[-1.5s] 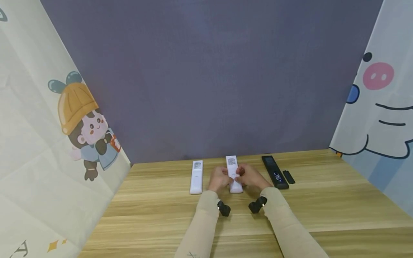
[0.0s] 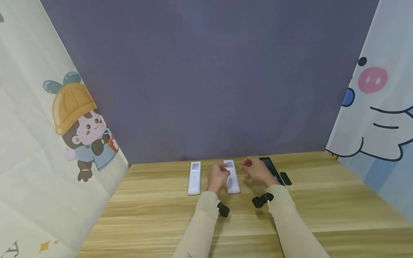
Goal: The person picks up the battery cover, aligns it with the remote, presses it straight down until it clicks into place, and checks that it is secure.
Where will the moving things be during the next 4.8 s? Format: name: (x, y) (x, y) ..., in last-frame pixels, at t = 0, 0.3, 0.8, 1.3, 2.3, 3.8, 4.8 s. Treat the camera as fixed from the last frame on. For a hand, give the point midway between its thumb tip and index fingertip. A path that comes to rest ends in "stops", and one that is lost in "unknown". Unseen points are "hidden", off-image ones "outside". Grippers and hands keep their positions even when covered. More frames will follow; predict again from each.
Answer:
left hand: (231, 170) (235, 166) (249, 168) (270, 177) (278, 176) (271, 174) (270, 172)
right hand: (244, 166) (263, 155) (291, 159) (291, 172) (290, 176) stops

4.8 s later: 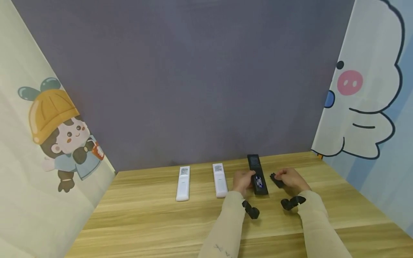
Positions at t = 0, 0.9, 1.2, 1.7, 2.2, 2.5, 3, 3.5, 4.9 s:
black battery cover: (277, 180) (275, 179) (274, 174) (269, 171) (268, 167) (267, 167) (267, 169) (263, 172) (259, 178)
right hand: (280, 178) (278, 177) (276, 172) (274, 169) (274, 165) (273, 165) (272, 167) (269, 169) (265, 173)

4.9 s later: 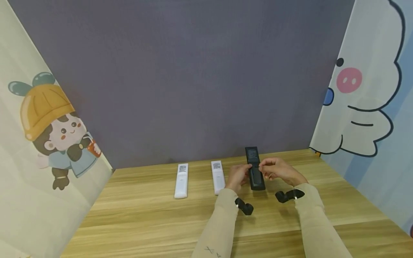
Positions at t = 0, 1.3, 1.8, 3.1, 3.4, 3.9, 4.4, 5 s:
left hand: (255, 166) (255, 166) (255, 167) (257, 169) (257, 169) (257, 170) (256, 173) (256, 177)

